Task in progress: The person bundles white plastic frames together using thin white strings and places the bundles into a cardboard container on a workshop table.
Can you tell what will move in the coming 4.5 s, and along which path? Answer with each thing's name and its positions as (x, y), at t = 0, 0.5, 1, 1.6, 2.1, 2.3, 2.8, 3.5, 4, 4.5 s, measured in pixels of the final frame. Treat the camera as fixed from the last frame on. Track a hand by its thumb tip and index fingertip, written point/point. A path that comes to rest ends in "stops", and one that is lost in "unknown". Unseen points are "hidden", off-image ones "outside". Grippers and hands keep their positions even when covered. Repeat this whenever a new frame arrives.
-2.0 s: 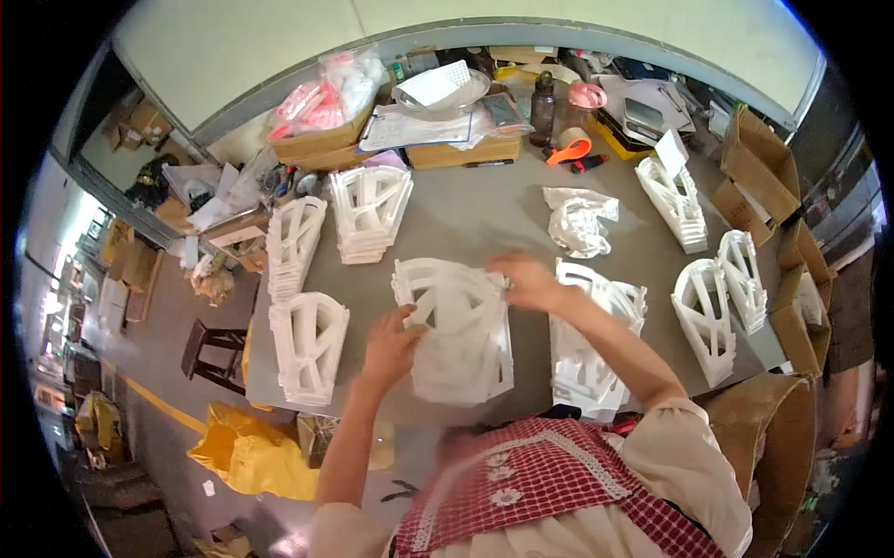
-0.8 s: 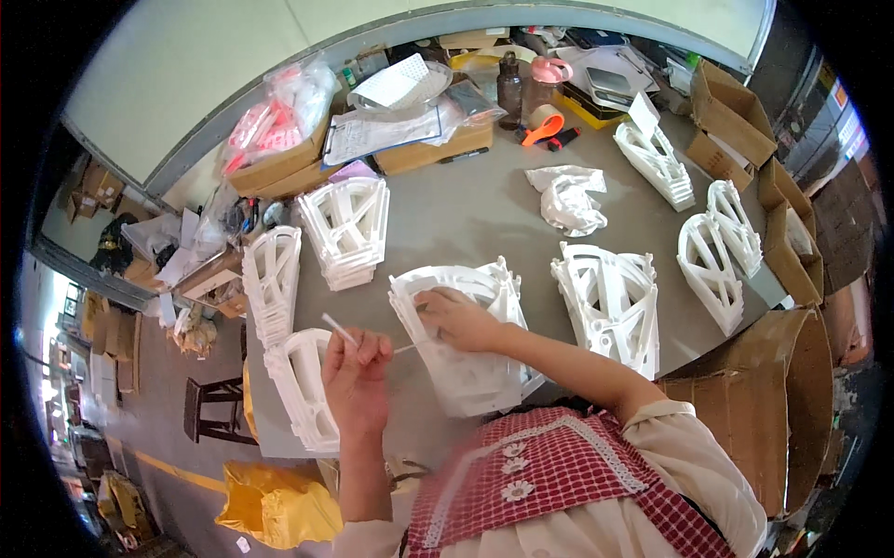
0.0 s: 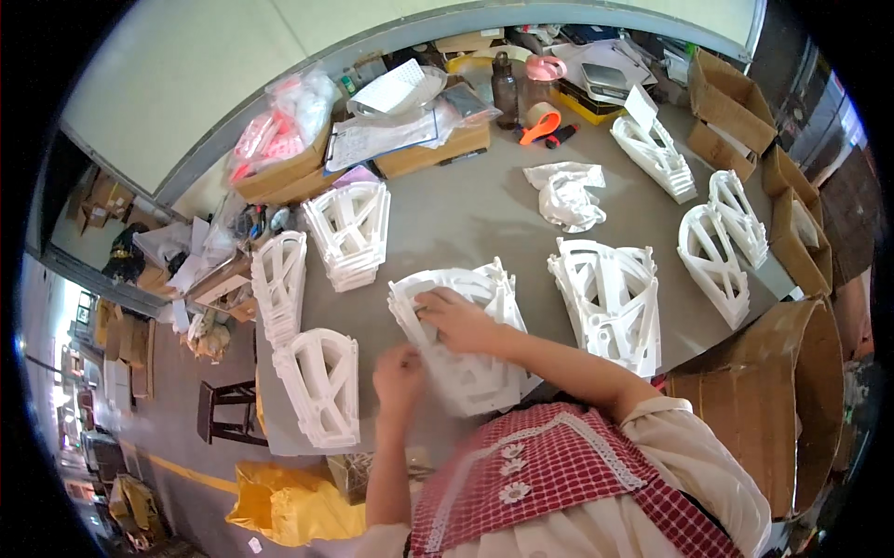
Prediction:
thin white string: (416, 356) (408, 362) hidden hidden (555, 346) (568, 322) (216, 394) hidden hidden hidden
thin white string: hidden hidden hidden hidden (568, 294) (547, 226) (229, 410) hidden hidden hidden
stack of white plastic frames: (608, 304) (608, 304) (608, 304) (608, 304) (608, 304) (608, 304) (608, 304) (608, 304) (605, 304) (577, 300)
left hand: (411, 359)/(410, 354) (451, 349)/(449, 338) (566, 303)/(558, 300) (574, 317)/(573, 306) (550, 300)/(552, 300) (540, 264)/(535, 277) (235, 423)/(235, 416) (336, 484)/(345, 484) (305, 438)/(294, 428) (435, 341)/(436, 340)
right hand: (444, 334)/(423, 317) (487, 302)/(472, 282) (583, 311)/(588, 308) (592, 298)/(590, 265) (575, 327)/(585, 270) (573, 329)/(583, 279) (587, 316)/(591, 275) (623, 279)/(616, 249) (641, 311)/(664, 295) (622, 314)/(619, 296)

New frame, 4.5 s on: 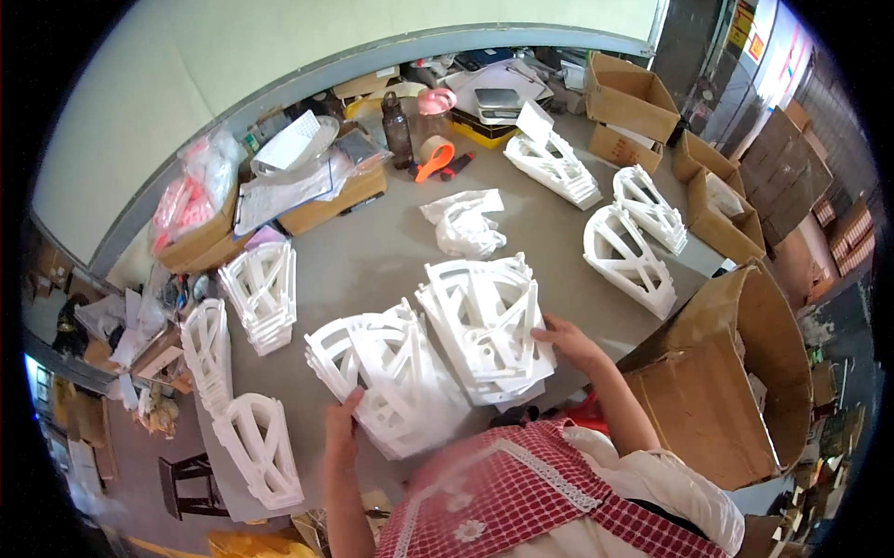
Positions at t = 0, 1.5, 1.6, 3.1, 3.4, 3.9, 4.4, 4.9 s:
stack of white plastic frames: (489, 328) (432, 330) (438, 327) (429, 330) stops
white fan-shaped plastic frame: hidden (400, 328) (392, 330) (343, 413) stops
white fan-shaped plastic frame: hidden hidden hidden (527, 296) (528, 281) (538, 277) (538, 277) hidden
white fan-shaped plastic frame: hidden hidden hidden (438, 320) (438, 320) (424, 329) (448, 323) (523, 283)
left hand: (355, 392)/(359, 391) (356, 347)/(352, 352) (347, 346)/(347, 354) (389, 386)/(373, 361) (426, 358)/(397, 332) (395, 371)/(371, 347) (406, 373)/(386, 345) (408, 375)/(395, 354)
right hand: (535, 332)/(531, 315) (474, 315)/(476, 291) (475, 315)/(479, 290) (564, 289)/(565, 289) (558, 287)/(561, 275) (471, 310)/(478, 301) (492, 297)/(492, 291) (560, 284)/(562, 271)

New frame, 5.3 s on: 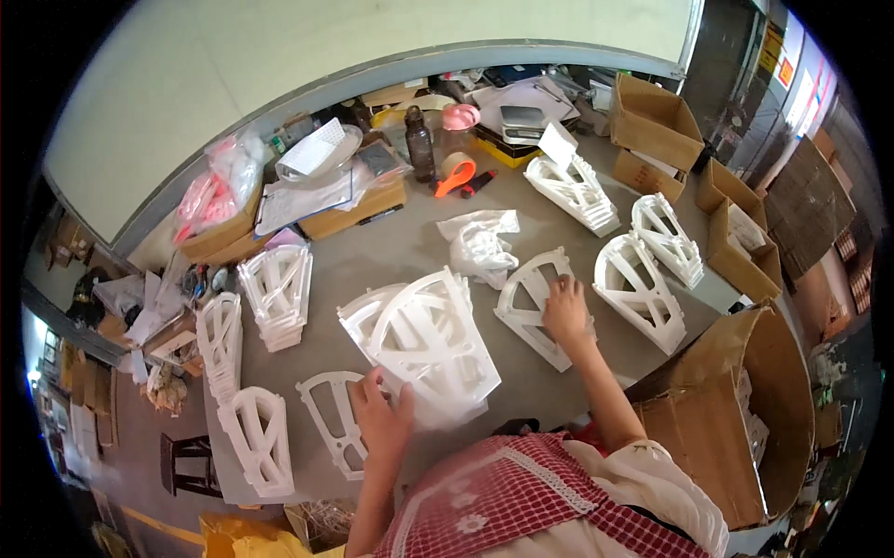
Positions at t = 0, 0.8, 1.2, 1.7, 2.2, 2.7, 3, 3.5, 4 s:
white fan-shaped plastic frame: (427, 339) (406, 318) (351, 420) (356, 411) (353, 412) (353, 412) (353, 412) hidden hidden
white fan-shaped plastic frame: hidden hidden hidden (420, 350) (420, 350) (408, 342) (342, 379) (362, 405) (346, 415)
left hand: (406, 389)/(382, 371) (403, 420)/(385, 389) (341, 456)/(334, 444) (350, 455)/(327, 441) (346, 449)/(325, 441) (347, 456)/(325, 438) (341, 458)/(321, 440) (339, 453)/(328, 442) (350, 449)/(327, 442)
right hand: (547, 303)/(549, 291) (402, 398)/(388, 381) (431, 333)/(415, 318) (408, 359)/(407, 338) (392, 380)/(401, 361) (383, 363)/(398, 350) (316, 419)/(317, 380) (333, 423)/(323, 405) (337, 415)/(326, 403)

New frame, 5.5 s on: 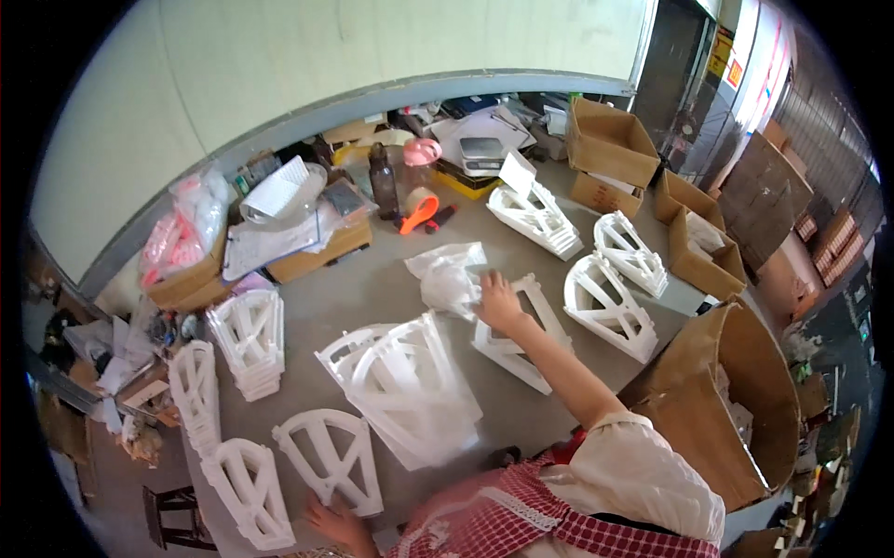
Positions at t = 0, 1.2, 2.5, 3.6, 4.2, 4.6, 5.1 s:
crumpled white cloth: (450, 276) (374, 274) stops
white fan-shaped plastic frame: (521, 332) (487, 295) (472, 279) (478, 274) stops
white fan-shaped plastic frame: hidden hidden hidden (448, 365) (385, 396) (338, 441) (336, 448)
right hand: (481, 303)/(482, 278) (508, 355)/(506, 315) (495, 260)/(494, 254) (406, 343)/(417, 349) (358, 414)/(368, 399) (312, 462)/(316, 454) (320, 471)/(317, 459)

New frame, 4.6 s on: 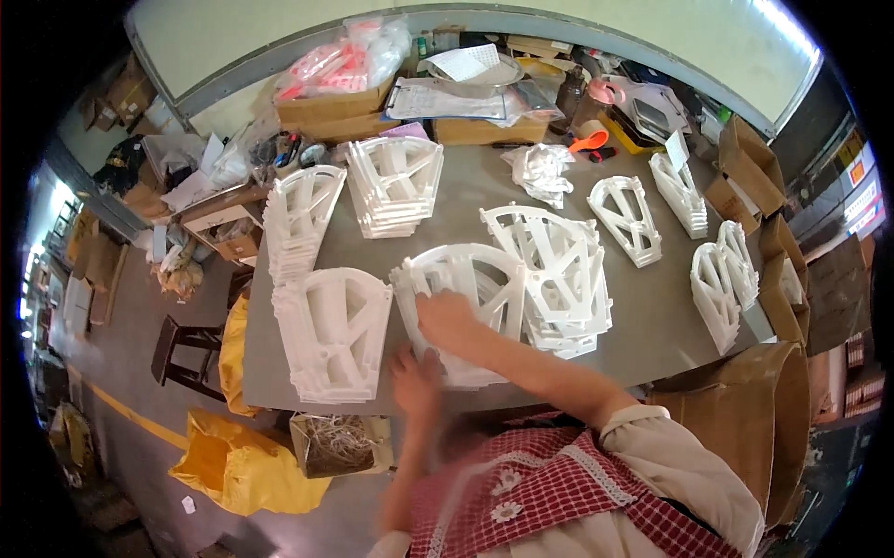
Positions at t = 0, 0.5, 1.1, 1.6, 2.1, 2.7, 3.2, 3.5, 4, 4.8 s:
white fan-shaped plastic frame: (460, 307) (447, 315) (443, 322) (443, 322) (443, 322) (443, 322) (443, 322) (443, 322) hidden hidden
white fan-shaped plastic frame: (553, 269) (553, 269) (553, 269) (585, 200) (608, 216) (628, 220) (628, 220) (628, 220) (628, 220) hidden
white fan-shaped plastic frame: hidden hidden hidden hidden hidden (549, 278) (562, 259) (485, 284) (452, 318) (452, 318)
white fan-shaped plastic frame: hidden hidden hidden hidden hidden hidden hidden hidden (559, 276) (618, 218)
left hand: (429, 353)/(408, 345) (424, 355)/(406, 346) (435, 365)/(412, 340) (428, 370)/(409, 344) (426, 373)/(408, 344) (427, 377)/(420, 346) (431, 375)/(424, 345) (434, 366)/(424, 344) stops
right hand: (422, 320)/(430, 313) (420, 334)/(422, 320) (470, 308)/(467, 275) (623, 201)/(622, 200) (636, 220)/(635, 214) (515, 278)/(525, 270) (547, 282)/(543, 271) (487, 316)/(475, 304) (503, 294)/(501, 272) (644, 213)/(642, 207)

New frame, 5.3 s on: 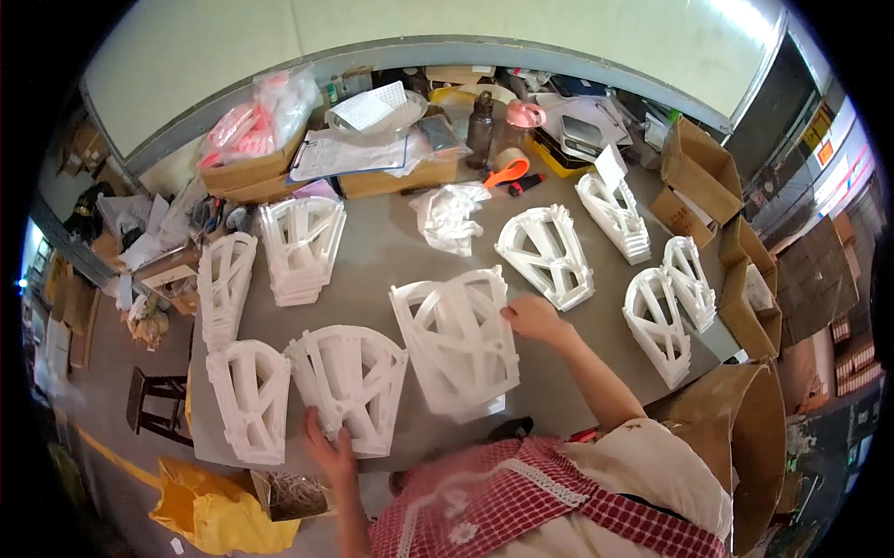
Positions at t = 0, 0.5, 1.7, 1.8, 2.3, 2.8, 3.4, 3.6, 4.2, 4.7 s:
white fan-shaped plastic frame: (461, 338) (537, 252) (541, 253) (541, 253) (541, 253) (541, 253) (541, 253) (541, 253) (541, 253) hidden
white fan-shaped plastic frame: hidden (453, 338) (350, 382) (353, 381) (351, 387) (351, 387) hidden hidden hidden hidden
white fan-shaped plastic frame: hidden hidden (452, 335) (452, 335) (449, 341) (436, 349) (349, 381) stops
white fan-shaped plastic frame: hidden hidden hidden hidden hidden hidden (451, 339) (451, 339) (507, 271) (529, 251)
right hand: (504, 309)/(514, 314) (560, 240)/(562, 237) (340, 383)/(328, 371) (364, 397)/(347, 380) (413, 361)/(419, 345) (403, 371)/(420, 364) (337, 393)/(343, 386) (409, 365)/(413, 343) (516, 273)/(526, 278) (556, 260)/(555, 250)

